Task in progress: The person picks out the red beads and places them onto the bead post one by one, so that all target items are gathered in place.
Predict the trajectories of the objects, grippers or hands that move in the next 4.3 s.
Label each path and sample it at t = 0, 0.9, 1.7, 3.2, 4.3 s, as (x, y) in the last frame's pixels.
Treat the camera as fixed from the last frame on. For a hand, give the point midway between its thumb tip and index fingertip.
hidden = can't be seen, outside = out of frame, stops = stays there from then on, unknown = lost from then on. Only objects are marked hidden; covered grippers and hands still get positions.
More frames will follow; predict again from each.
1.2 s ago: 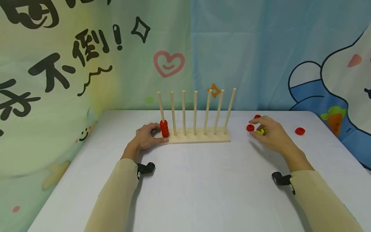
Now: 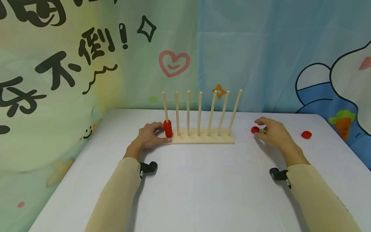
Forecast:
red wooden bead: (255, 130) (256, 128) (261, 123) (246, 125) (226, 126)
right hand: (257, 128) (257, 128) (259, 123) (246, 127) (224, 129)

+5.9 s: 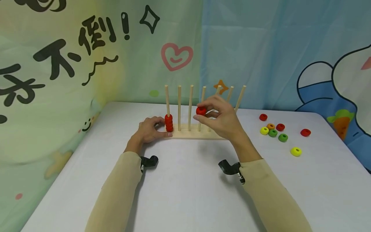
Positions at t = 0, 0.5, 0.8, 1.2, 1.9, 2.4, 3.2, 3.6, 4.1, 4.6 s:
red wooden bead: (201, 111) (193, 109) (187, 104) (181, 98) (171, 87) (169, 86) (168, 113) stops
right hand: (201, 114) (193, 112) (187, 107) (181, 101) (172, 88) (170, 87) (168, 86) (175, 91) (183, 104) (197, 116)

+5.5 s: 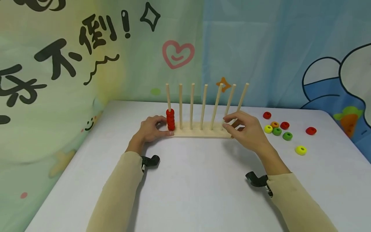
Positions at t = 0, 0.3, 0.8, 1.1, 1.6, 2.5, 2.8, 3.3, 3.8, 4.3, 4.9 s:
red wooden bead: (285, 126) (285, 126) (285, 126) (285, 126) (285, 126) (285, 126) (285, 126) (285, 126) (285, 126) (290, 129) (297, 123)
right hand: (227, 124) (233, 124) (245, 122) (252, 121) (263, 117) (275, 119) (279, 119) (282, 122) (285, 125) (291, 129) (293, 121)

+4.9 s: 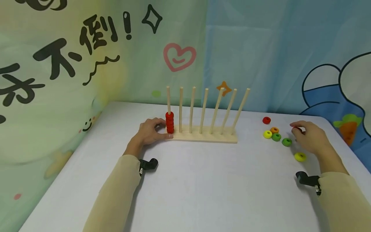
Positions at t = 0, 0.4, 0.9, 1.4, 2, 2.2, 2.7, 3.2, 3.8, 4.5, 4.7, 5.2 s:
red wooden bead: (298, 130) (294, 127) (283, 127) (279, 125) (272, 125) (271, 122) (262, 120) (256, 122) (244, 121) (228, 116) (222, 115) (206, 111)
right hand: (293, 126) (287, 126) (280, 126) (274, 123) (267, 124) (266, 122) (258, 122) (251, 122) (239, 122) (225, 119) (219, 118) (204, 114)

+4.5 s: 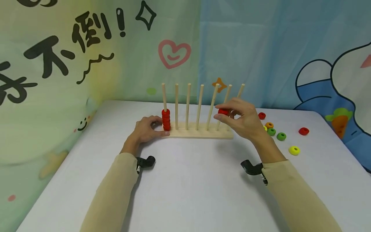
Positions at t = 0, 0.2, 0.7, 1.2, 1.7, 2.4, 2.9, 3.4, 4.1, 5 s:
red wooden bead: (224, 113) (218, 112) (202, 108) (192, 102) (180, 98) (171, 88) (167, 86) (165, 81) (165, 107) (165, 107)
right hand: (221, 115) (215, 114) (199, 111) (189, 106) (177, 101) (170, 88) (165, 87) (163, 83) (170, 87) (195, 101)

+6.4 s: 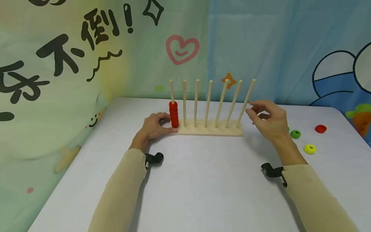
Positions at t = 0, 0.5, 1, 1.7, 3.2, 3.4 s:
right hand: (251, 109) (263, 105) (270, 103) (276, 108) stops

